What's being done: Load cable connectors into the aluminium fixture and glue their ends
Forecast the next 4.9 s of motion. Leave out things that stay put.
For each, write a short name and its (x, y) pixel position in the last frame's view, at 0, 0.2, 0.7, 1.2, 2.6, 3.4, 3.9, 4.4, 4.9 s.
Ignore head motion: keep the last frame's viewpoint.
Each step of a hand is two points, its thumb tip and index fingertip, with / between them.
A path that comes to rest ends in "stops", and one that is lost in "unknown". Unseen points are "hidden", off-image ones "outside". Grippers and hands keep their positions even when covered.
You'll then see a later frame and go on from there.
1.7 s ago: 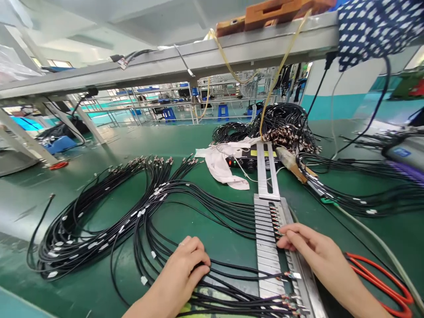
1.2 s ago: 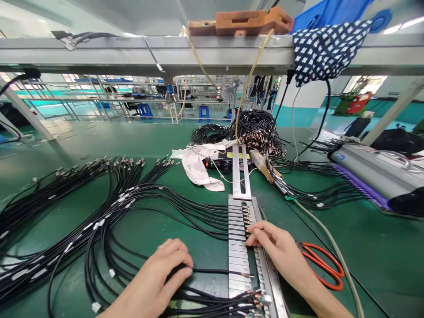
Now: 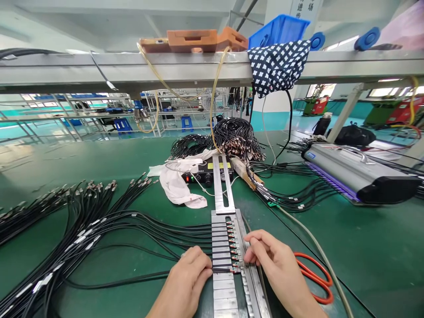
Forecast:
black cable with metal connector: (129, 281) (130, 281) (127, 276) (126, 277) (131, 278) (130, 278) (127, 281) (120, 283) (119, 288)
left hand: (209, 265)/(211, 280) (209, 265)/(209, 279) (209, 274)/(213, 287) (209, 273)/(214, 285) (213, 267)/(214, 279) (208, 270)/(216, 280) (213, 270)/(221, 279) (215, 270)/(221, 284) (210, 298)/(223, 290)
right hand: (249, 238)/(243, 245) (243, 252)/(238, 258) (242, 270)/(239, 281) (239, 270)/(240, 282) (256, 248)/(251, 258) (256, 245)/(251, 256) (249, 257)/(243, 268) (241, 282)/(227, 275) (238, 278)/(224, 276)

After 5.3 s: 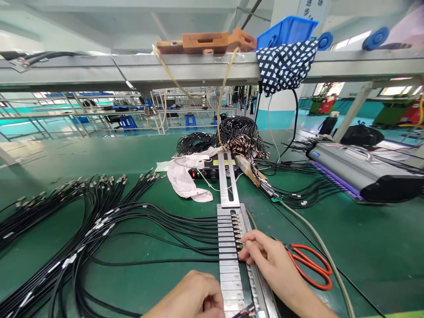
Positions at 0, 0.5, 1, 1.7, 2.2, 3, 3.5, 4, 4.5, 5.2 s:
black cable with metal connector: hidden (124, 310) (134, 288) (149, 283) (155, 276) (152, 278) (151, 279) (158, 279) (154, 285) (154, 285)
black cable with metal connector: hidden hidden hidden hidden hidden hidden hidden hidden outside (224, 273)
left hand: outside outside (210, 263)/(211, 274) (209, 257)/(207, 274) (210, 253)/(210, 266) (210, 258)/(216, 269) (212, 260)/(220, 270) (216, 272)/(224, 269) outside (219, 274)/(217, 284)
right hand: (245, 240)/(239, 244) (245, 243)/(241, 250) (252, 232)/(250, 237) (256, 227)/(251, 236) (257, 226)/(253, 235) (249, 239)/(246, 249) (245, 266)/(235, 271) (242, 274)/(231, 276) (248, 237)/(242, 245) (249, 237)/(244, 245)

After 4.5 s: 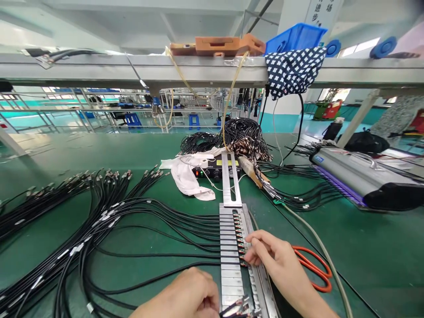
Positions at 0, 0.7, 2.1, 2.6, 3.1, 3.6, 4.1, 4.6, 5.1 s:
black cable with metal connector: (225, 310) (226, 268) (230, 287) (232, 283) (231, 270) stops
black cable with metal connector: hidden hidden hidden hidden (229, 292) (229, 292) (229, 292) (226, 291) (227, 275)
left hand: (209, 317)/outside (221, 269)/(219, 278) (223, 276)/(223, 286) (224, 278)/(225, 288) (219, 270)/(225, 282) (220, 267)/(227, 279) (225, 270)/(230, 281) (206, 297)/(221, 290) (211, 272)/(218, 285)
right hand: (251, 235)/(244, 243) (252, 235)/(247, 243) (259, 235)/(252, 241) (259, 235)/(252, 242) (259, 236)/(252, 243) (256, 244)/(248, 250) (245, 274)/(237, 283) (251, 254)/(241, 259) (257, 238)/(251, 242)

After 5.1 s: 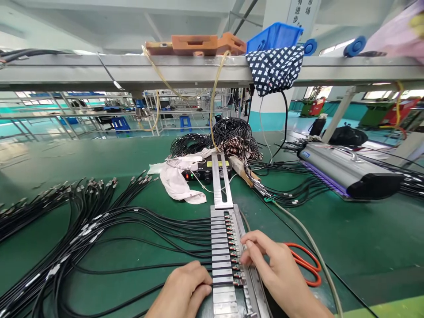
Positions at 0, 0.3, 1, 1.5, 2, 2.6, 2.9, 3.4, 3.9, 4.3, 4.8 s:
black cable with metal connector: hidden hidden hidden outside (219, 305) (222, 295) stops
black cable with metal connector: hidden hidden hidden hidden hidden outside outside outside outside outside (222, 306)
left hand: (202, 283)/(209, 296) (204, 283)/(214, 297) (208, 291)/(216, 302) outside (205, 314)/(211, 317) (207, 287)/(209, 304) (210, 289)/(214, 305) (212, 297)/(219, 309) (206, 309)/(221, 306) outside (203, 300)/(211, 315)

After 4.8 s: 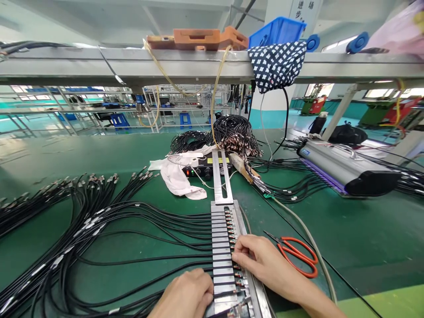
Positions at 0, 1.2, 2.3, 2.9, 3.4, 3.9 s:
black cable with metal connector: (222, 295) (226, 294) (222, 277) (218, 265) (218, 269) (218, 273)
red-handled scissors: (295, 254) (295, 254) (291, 254) (266, 243) (255, 269) (257, 278)
left hand: (204, 289)/(211, 303) (209, 301)/(220, 300) (214, 265)/(206, 285) (212, 261)/(205, 279) (209, 263)/(208, 280) (210, 266)/(210, 283)
right hand: (234, 252)/(240, 265) (241, 257)/(246, 271) (299, 250)/(293, 249) (267, 243)/(261, 239) (257, 282)/(255, 269) (257, 288)/(255, 281)

